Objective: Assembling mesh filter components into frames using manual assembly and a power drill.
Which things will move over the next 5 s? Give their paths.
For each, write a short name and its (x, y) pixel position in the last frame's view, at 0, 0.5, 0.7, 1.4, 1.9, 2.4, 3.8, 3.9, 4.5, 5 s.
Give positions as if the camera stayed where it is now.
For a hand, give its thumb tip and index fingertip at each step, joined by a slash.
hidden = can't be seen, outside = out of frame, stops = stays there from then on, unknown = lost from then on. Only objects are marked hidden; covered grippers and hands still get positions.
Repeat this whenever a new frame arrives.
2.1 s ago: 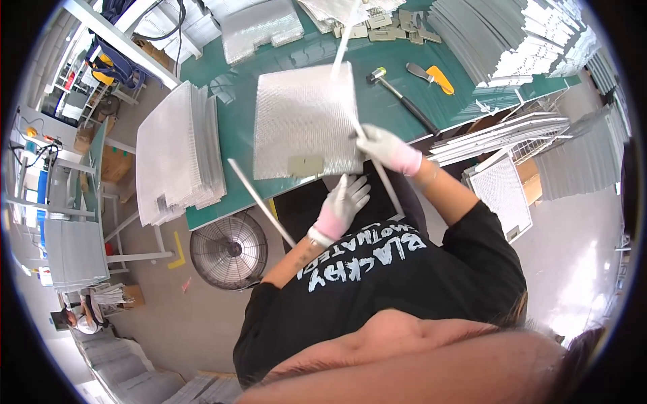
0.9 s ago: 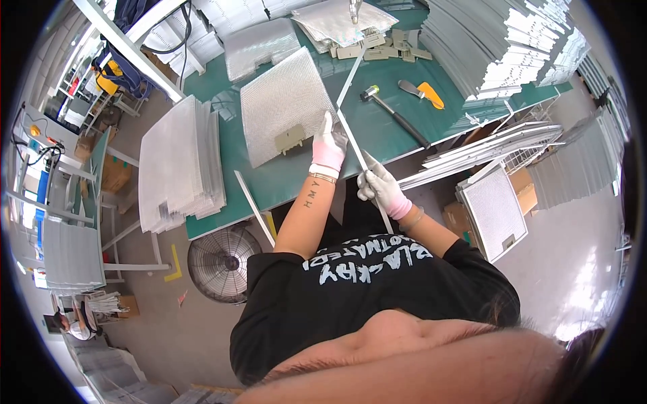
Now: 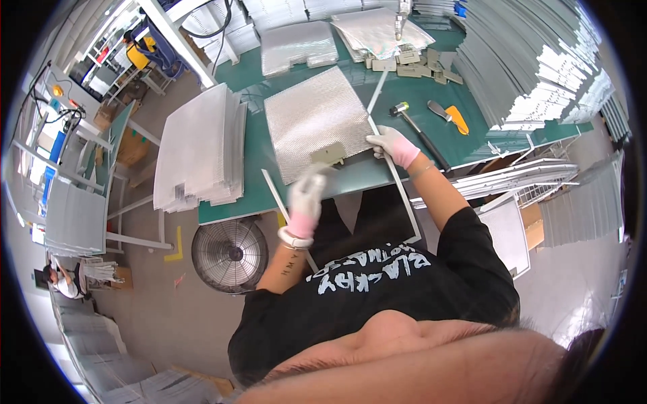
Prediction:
mesh filter panel with latch: (318, 123) (324, 105) (326, 99) (284, 17) (308, 76) (316, 98) (320, 112) (320, 111) (353, 207) (352, 213)
bent aluminum frame strip: (392, 172) (406, 172) (410, 171) (393, 105) (396, 94) (398, 107) (394, 104) (396, 101) (412, 156) (414, 161)
left hand: (324, 178)/(324, 164) (286, 168)/(271, 145) (284, 164)/(259, 137) (233, 98)/(232, 89) (281, 146)/(274, 131) (247, 129)/(242, 123) (247, 132)/(240, 114) (240, 127)/(235, 110) (306, 218)/(322, 194) (294, 204)/(300, 191)
right hand: (365, 138)/(366, 137) (389, 140)/(385, 138) (396, 142)/(391, 136) (373, 64)/(378, 67) (383, 125)/(380, 104) (393, 84)/(389, 70) (395, 83)/(388, 71) (397, 76)/(390, 65) (462, 194)/(443, 181) (463, 185)/(444, 181)

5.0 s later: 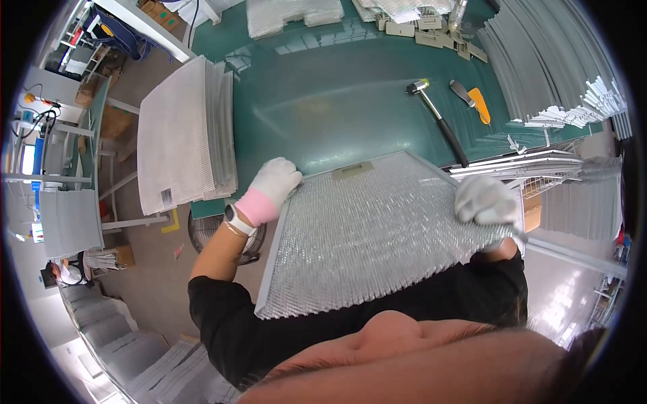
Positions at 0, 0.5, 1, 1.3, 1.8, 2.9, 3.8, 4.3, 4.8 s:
mesh filter panel with latch: (369, 232) (344, 136) (380, 238) (378, 237) (359, 190) (348, 136) (333, 137) (328, 142) (329, 149)
bent aluminum frame strip: (443, 177) (456, 123) (443, 178) (443, 179) (461, 167) (350, 122) (332, 126) (326, 134) (329, 142)
left hand: (299, 196)/(304, 181) (244, 157)/(236, 148) (304, 206)/(313, 194) (294, 191)/(299, 179) (279, 226)/(280, 199) (252, 120)/(230, 94) (254, 100)/(210, 93) (237, 112)/(204, 101) (240, 119)/(214, 105)
right hand: (497, 241)/(476, 222) (464, 90)/(457, 79) (509, 243)/(473, 229) (504, 249)/(472, 232) (489, 150)/(472, 148) (462, 89)/(419, 62) (392, 87)/(327, 67) (392, 91)/(328, 76) (390, 99)/(328, 86)

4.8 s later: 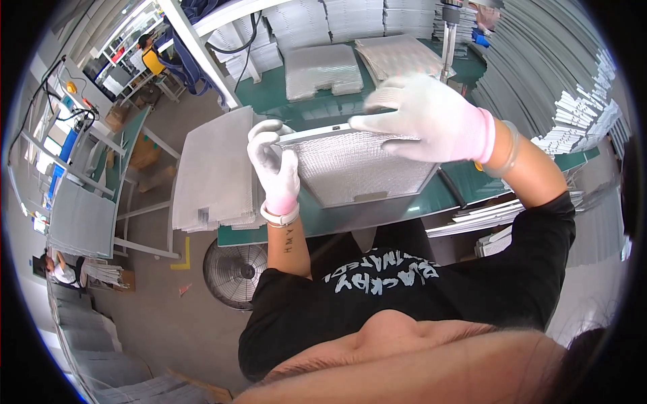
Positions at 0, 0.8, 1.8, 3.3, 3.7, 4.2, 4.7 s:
mesh filter panel with latch: (354, 167) (398, 126) (322, 148) (333, 137) (332, 135) (327, 135) (328, 138)
bent aluminum frame strip: (354, 162) hidden (328, 145) (333, 137) (332, 135) (327, 135) (328, 138)
black-handled mallet: (447, 182) (447, 182) (540, 118) (448, 168) stops
orange power drill with screw feeder: (451, 22) (451, 22) (451, 22) (421, 21) (406, 29) (395, 45) (404, 42)
left hand: (291, 148)/(275, 134) (387, 113)/(400, 98) (418, 131)/(413, 101) (427, 125)/(420, 123) (428, 131)/(423, 126) (428, 137)/(424, 126) (424, 145)/(423, 132)
right hand: (391, 131)/(356, 120) (422, 164)/(420, 145) (525, 169)/(529, 123) outside outside (441, 29)/(420, 18) (451, 11)/(423, 6)

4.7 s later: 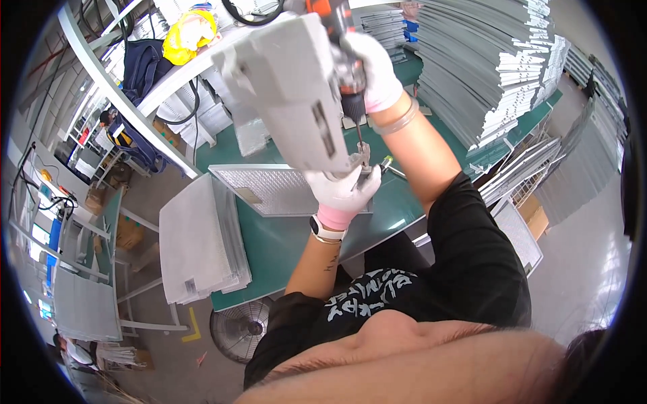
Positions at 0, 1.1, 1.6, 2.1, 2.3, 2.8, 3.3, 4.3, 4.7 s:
mesh filter panel with latch: (278, 190) (327, 244) (350, 264) (361, 273) (363, 273) (381, 273) (378, 266) (388, 205) (402, 212)
bent aluminum frame strip: (278, 190) (327, 244) (349, 259) (361, 270) (362, 270) (384, 266) (380, 259) (388, 205) (402, 212)
orange power drill with screw feeder: (308, 81) (330, 106) (329, 118) (302, 159) (301, 161) (316, 197) (320, 178) (338, 90) (343, 67)
left hand: (373, 168)/(368, 156) (282, 227)/(264, 221) (332, 247)/(320, 244) (341, 267)/(329, 260) (343, 266)/(330, 261) (364, 270)/(359, 251) (358, 259)/(350, 244) (274, 164)/(272, 147) (293, 227)/(314, 210)
right hand: (348, 28)/(322, 34) (341, 66)/(331, 54) (341, 70)/(336, 53) (312, 135)/(307, 122) (307, 139)/(301, 128) (336, 196)/(289, 153) (345, 156)/(308, 146) (450, 161)/(445, 147) (467, 177)/(463, 166)

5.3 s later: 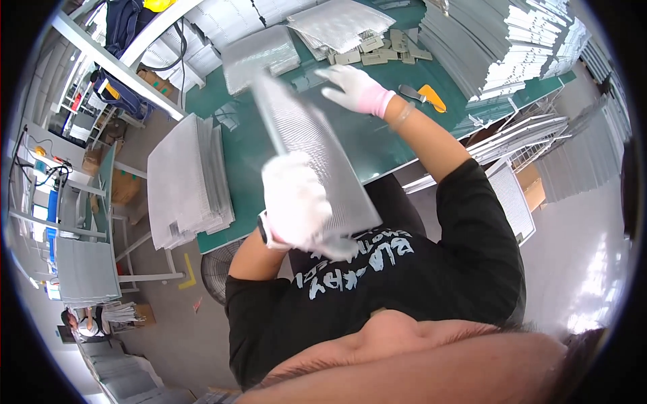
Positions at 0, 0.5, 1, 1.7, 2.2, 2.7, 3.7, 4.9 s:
mesh filter panel with latch: (315, 157) (290, 102) (287, 99) (271, 101) (371, 167) (497, 208) (498, 207) hidden
bent aluminum frame strip: (315, 157) (290, 102) (287, 99) (271, 101) (371, 167) (497, 208) (498, 207) hidden
black-handled mallet: hidden (416, 122) (403, 111) (421, 107) (401, 127) stops
notched fine mesh sheet: (176, 182) (176, 182) (176, 182) (176, 182) (176, 182) (176, 182) (171, 187) (305, 154)
left hand: (344, 222)/(321, 203) (332, 88)/(328, 75) (332, 82)/(326, 70) (347, 90)/(327, 79) (249, 246)/(288, 235) (273, 153)/(262, 135) (166, 215)/(159, 217) (299, 182)/(276, 160)
right hand: (332, 93)/(326, 72) (420, 136)/(415, 128) (389, 127)/(383, 112) (429, 124)/(413, 93) (416, 177)/(427, 150) (525, 243)/(519, 240) (517, 241)/(518, 245) (305, 94)/(302, 82)

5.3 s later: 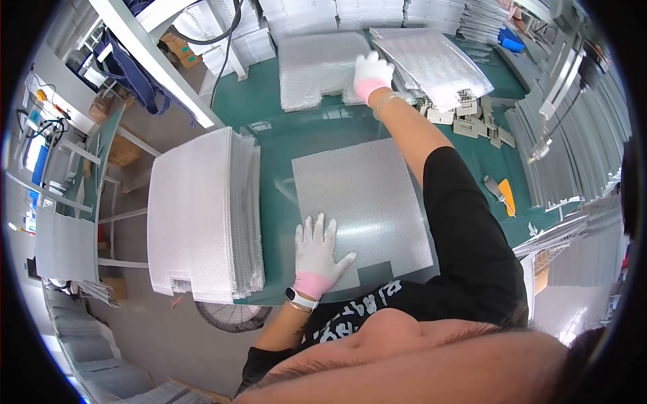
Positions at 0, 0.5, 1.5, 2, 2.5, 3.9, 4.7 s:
notched fine mesh sheet: (361, 210) (361, 210) (363, 221) (390, 230) (390, 230) hidden hidden
notched shiny mesh sheet: (323, 69) (335, 142) (368, 227) (387, 227) (387, 227) hidden hidden
notched shiny mesh sheet: (433, 64) (433, 64) (433, 64) (433, 64) (439, 64) (366, 202) (369, 205)
left hand: (352, 253)/(332, 219) (293, 255)/(297, 223) (331, 265)/(304, 246) (328, 261)/(313, 232) (328, 267)/(311, 238) (346, 252)/(314, 222) (342, 251)/(330, 213)
right hand: (364, 70)/(367, 61) (430, 126)/(426, 97) (415, 245)/(422, 218) (426, 209)/(428, 195) (463, 73)/(480, 66) (420, 248)/(430, 220) (455, 163)/(459, 150)

